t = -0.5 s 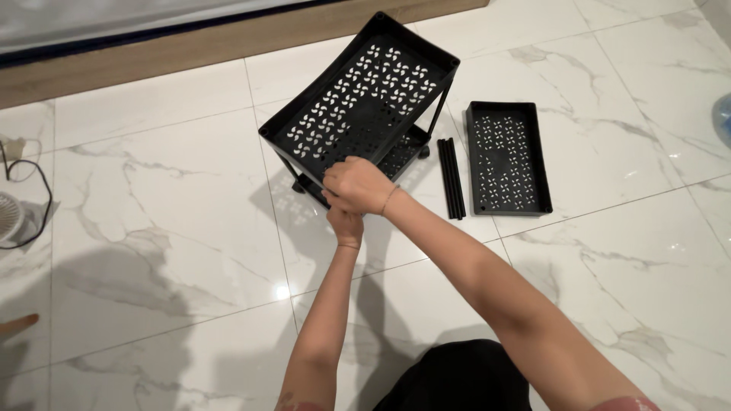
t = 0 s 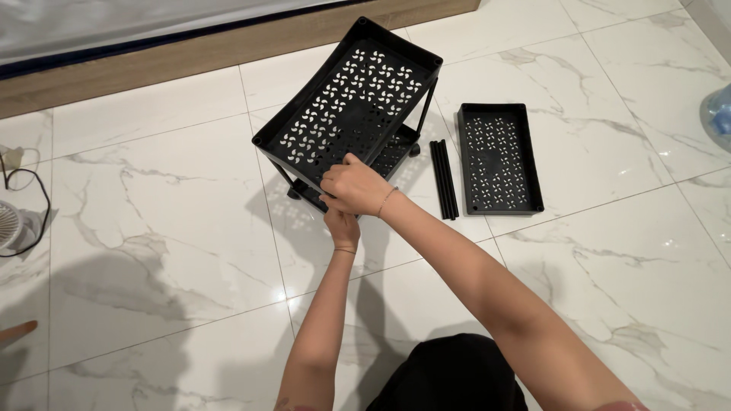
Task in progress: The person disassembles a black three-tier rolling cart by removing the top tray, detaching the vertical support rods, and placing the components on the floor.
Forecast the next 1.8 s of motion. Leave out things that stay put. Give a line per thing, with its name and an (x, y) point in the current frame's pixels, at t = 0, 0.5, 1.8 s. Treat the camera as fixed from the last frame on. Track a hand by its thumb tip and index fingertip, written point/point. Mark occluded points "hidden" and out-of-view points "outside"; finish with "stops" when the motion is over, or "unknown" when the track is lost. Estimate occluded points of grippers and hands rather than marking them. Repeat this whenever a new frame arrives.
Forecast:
left hand: (346, 198)/(350, 202) (332, 201)/(315, 189) (326, 203)/(326, 202)
right hand: (324, 200)/(338, 196) (325, 199)/(334, 193) (403, 189)/(403, 179)

